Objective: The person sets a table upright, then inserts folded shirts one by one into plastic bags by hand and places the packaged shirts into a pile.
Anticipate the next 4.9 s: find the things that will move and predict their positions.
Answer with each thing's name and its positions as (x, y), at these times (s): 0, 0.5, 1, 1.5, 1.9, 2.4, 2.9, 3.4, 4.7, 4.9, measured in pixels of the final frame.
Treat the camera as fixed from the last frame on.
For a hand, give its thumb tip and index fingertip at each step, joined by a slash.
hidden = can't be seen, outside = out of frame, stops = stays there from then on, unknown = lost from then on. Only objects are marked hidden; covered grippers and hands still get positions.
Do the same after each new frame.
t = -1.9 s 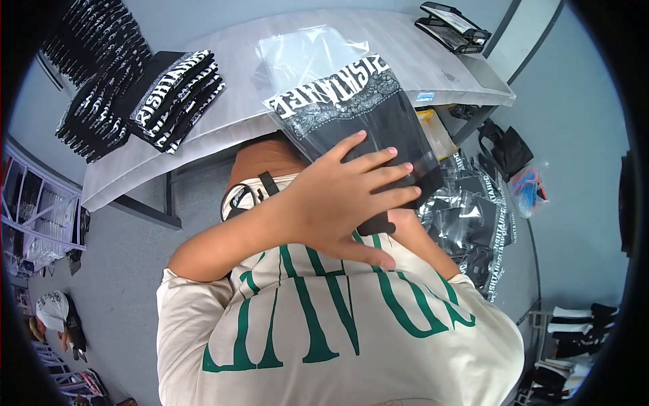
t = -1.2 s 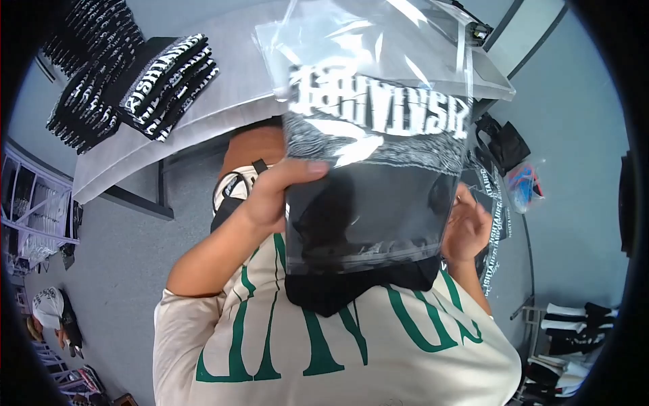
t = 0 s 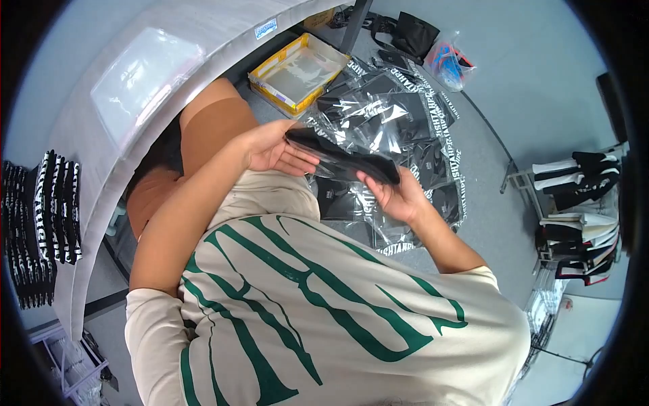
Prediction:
black printed folded shirt: (343, 159) (341, 151) (354, 124) stops
clear plastic bag: (343, 162) (343, 149) (360, 131) (364, 116) stops
black printed folded shirt: (39, 205) (39, 205) (39, 205) (39, 205) (39, 205) (38, 208) (44, 206) (83, 247) (211, 191) (220, 145)
left hand: (305, 125)/(318, 149) (303, 118)/(313, 140) (283, 94)/(290, 103) (35, 264)/(35, 255) (42, 274)/(44, 259) (29, 218)/(36, 200) (33, 217)/(35, 203) (83, 315)/(76, 296) (128, 187)/(136, 150) (119, 146)/(117, 124)
right hand: (385, 163)/(363, 162) (388, 155)/(371, 150) (418, 126)/(410, 119) (407, 125)/(402, 129) (299, 131)/(297, 133) (253, 109)/(250, 112) (148, 164)/(145, 164) (68, 175)/(67, 218) (277, 131)/(248, 164) (289, 138)/(262, 155)

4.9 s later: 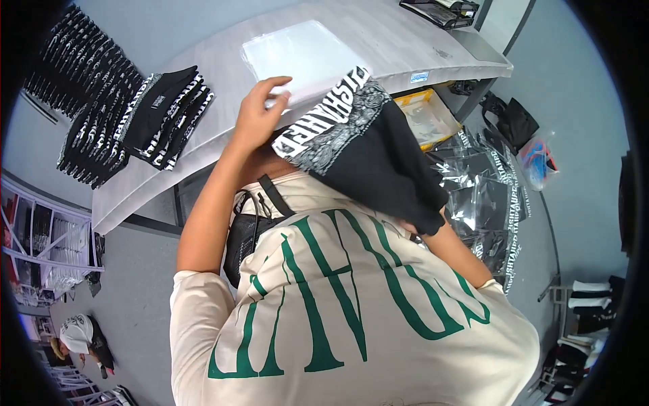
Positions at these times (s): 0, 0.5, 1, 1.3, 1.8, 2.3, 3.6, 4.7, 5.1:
black printed folded shirt: (365, 152) (373, 151) (366, 149) (365, 146) (344, 118) (359, 101) (344, 138) (338, 171) (417, 192)
clear plastic bag: (302, 59) (302, 59) (306, 60) (307, 64) (303, 53) (308, 63) (311, 99) (333, 154) (419, 184)
left hand: (290, 103)/(295, 85) (278, 91)/(284, 79) (277, 84)/(288, 75) (279, 79)/(284, 69) (275, 84)/(274, 64) (278, 109)/(292, 93) (380, 179)/(377, 93) (280, 154)/(300, 138) (387, 158)/(392, 160)
right hand: (424, 173)/(405, 176) (426, 175)/(407, 168) (419, 172)/(403, 162) (423, 169)/(404, 165) (403, 142)/(386, 137) (408, 133)/(383, 123) (411, 168)/(363, 160) (425, 207)/(387, 187) (474, 213)/(459, 191)

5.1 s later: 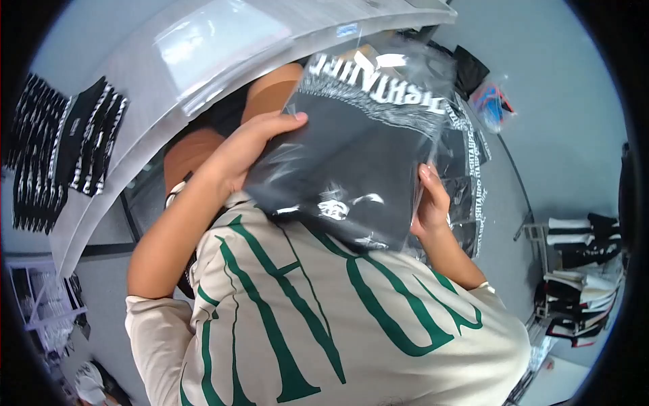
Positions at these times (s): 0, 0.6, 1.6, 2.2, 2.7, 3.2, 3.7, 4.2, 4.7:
black printed folded shirt: (350, 157) (410, 166) (425, 147) stops
clear plastic bag: (353, 147) (409, 164) (425, 147) stops
black printed folded shirt: (73, 130) (73, 130) (73, 130) (73, 130) (70, 128) (73, 133) (108, 173) (216, 162) (263, 161)
left hand: (305, 124)/(315, 125) (362, 134)/(365, 137) (63, 155)/(70, 144) (56, 200)/(68, 183) (39, 175)/(59, 164) (64, 159)/(62, 177) (71, 242)/(89, 203) (131, 204)/(137, 176) (171, 178)/(170, 147)
right hand: (428, 169)/(406, 146) (415, 185)/(406, 184) (468, 124)/(474, 113) (358, 175)/(353, 174) (339, 119)/(332, 117) (188, 155)/(175, 143) (108, 166)/(101, 171) (249, 115)/(218, 130) (332, 143)/(305, 119)

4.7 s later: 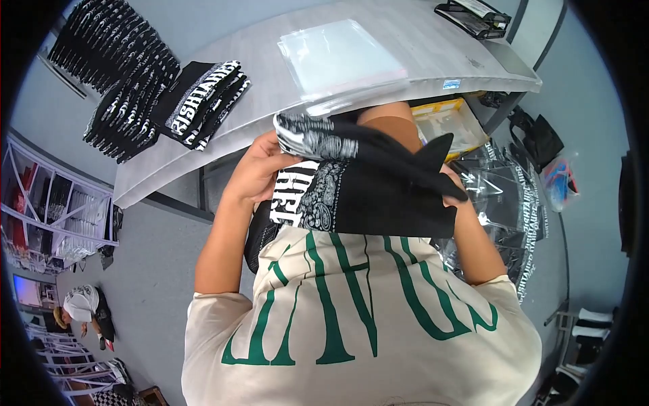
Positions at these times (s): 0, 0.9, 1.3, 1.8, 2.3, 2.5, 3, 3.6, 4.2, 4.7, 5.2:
black printed folded shirt: (365, 178) (417, 141) (397, 144) (393, 144) (393, 144) (393, 144) (376, 113) (390, 130) (394, 137) (390, 158) (405, 117)
clear plastic bag: (340, 61) (340, 61) (340, 61) (340, 61) (340, 61) (342, 56) (342, 47) (339, 58) stops
left hand: (298, 161)/(307, 136) (325, 82)/(324, 75) (331, 82)/(332, 72) (329, 80)/(329, 76) (319, 70)/(317, 63) (317, 67)/(317, 59) (317, 68)/(320, 39) (310, 76)/(315, 66) (325, 90)/(345, 74) (335, 94)/(351, 81) (318, 112)/(348, 90)
right hand: (430, 179)/(413, 153) (463, 184)/(444, 173) (447, 184)/(429, 176) (442, 183)/(422, 175) (441, 181)/(421, 174) (441, 181)/(422, 173) (438, 152)/(408, 140) (454, 166)/(433, 157) (451, 174)/(423, 160) (463, 189)/(443, 179) (460, 155)/(437, 142)

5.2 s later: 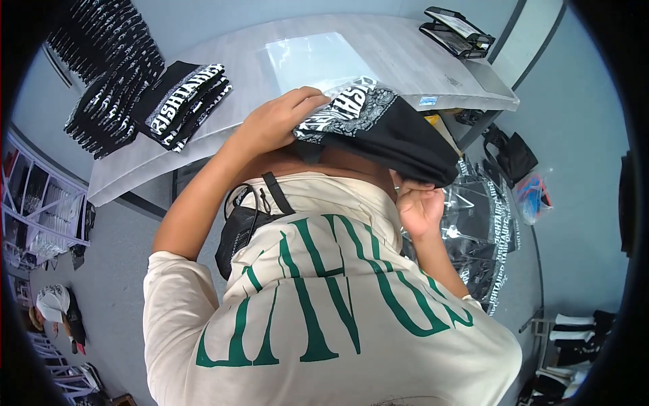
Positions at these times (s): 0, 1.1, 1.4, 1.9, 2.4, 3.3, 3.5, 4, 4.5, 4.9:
black printed folded shirt: (380, 130) (346, 127) (339, 140) (345, 160) (373, 191) (380, 151) (380, 144) (350, 144) (353, 164) (379, 210)
clear plastic bag: (322, 73) (305, 104) (298, 118) (297, 135) (287, 179) (349, 115) (359, 106) (336, 121) (340, 139) (385, 190)
left hand: (296, 121)/(327, 101) (375, 151)/(351, 92) (379, 166)/(365, 101) (374, 157)/(357, 85) (321, 128)/(336, 102) (372, 98)/(366, 19) (284, 109)/(227, 90) (294, 137)/(322, 126) (301, 151)/(320, 140) (347, 176)/(362, 186)
right hand: (432, 168)/(410, 155) (394, 160)/(371, 144) (391, 165)/(364, 151) (406, 175)/(376, 154) unknown

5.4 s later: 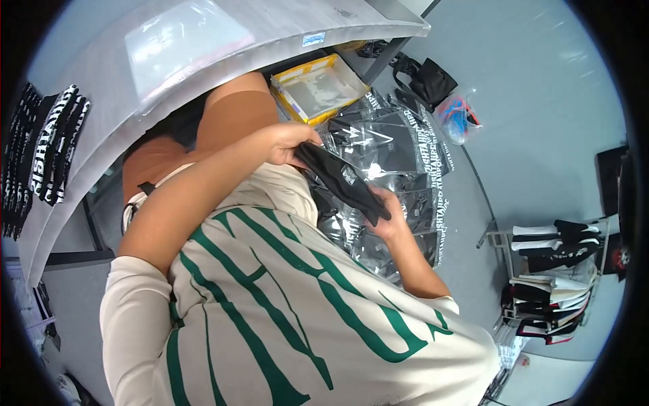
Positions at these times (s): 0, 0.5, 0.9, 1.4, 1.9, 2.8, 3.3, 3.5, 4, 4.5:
black printed folded shirt: (343, 181) (352, 163) (350, 153) (348, 151) (394, 86) (316, 4) outside outside (400, 100) (380, 129)
clear plastic bag: (343, 183) (347, 170) (345, 160) (345, 160) (384, 102) (340, 37) (311, 6) (320, 13) (414, 95) (392, 113)
left hand: (323, 140)/(323, 145) (322, 121)/(325, 151) (329, 111)/(323, 130) (332, 122)/(320, 127) (337, 67)/(323, 57) outside outside outside (400, 38)/(399, 6) (374, 73)/(375, 46)
right hand: (374, 186)/(364, 183) (383, 181)/(361, 177) (390, 170)/(363, 167) (394, 166)/(363, 162) (437, 126)/(433, 124) (439, 85)/(424, 80) (445, 90)/(427, 85) (437, 112)/(449, 51) (455, 112)/(464, 88) (448, 124)/(448, 120)

